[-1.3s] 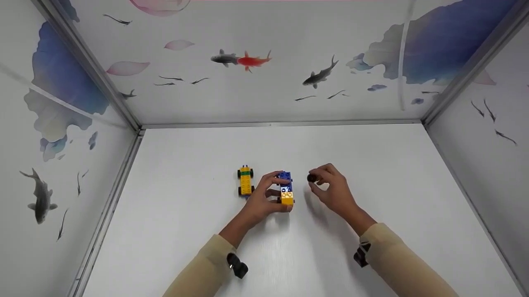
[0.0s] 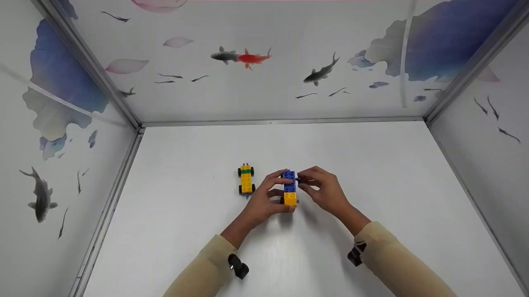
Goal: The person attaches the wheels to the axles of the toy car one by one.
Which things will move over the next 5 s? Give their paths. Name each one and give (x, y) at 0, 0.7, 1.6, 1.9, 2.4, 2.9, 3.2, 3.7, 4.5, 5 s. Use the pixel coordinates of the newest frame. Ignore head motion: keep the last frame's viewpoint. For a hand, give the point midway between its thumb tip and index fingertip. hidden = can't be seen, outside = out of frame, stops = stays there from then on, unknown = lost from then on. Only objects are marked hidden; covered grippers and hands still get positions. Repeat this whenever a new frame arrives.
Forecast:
small black toy wheel: (298, 179) (299, 180) (299, 179) (293, 175) (293, 174) (293, 174) (293, 173) stops
small black toy wheel: hidden hidden hidden (315, 175) (316, 178) (320, 182) (314, 179) (305, 181) (297, 190) (298, 190)
right hand: (301, 182) (300, 182) (301, 181) (310, 176) (320, 183) (321, 184) (315, 182) (307, 184) (298, 193) (297, 193)

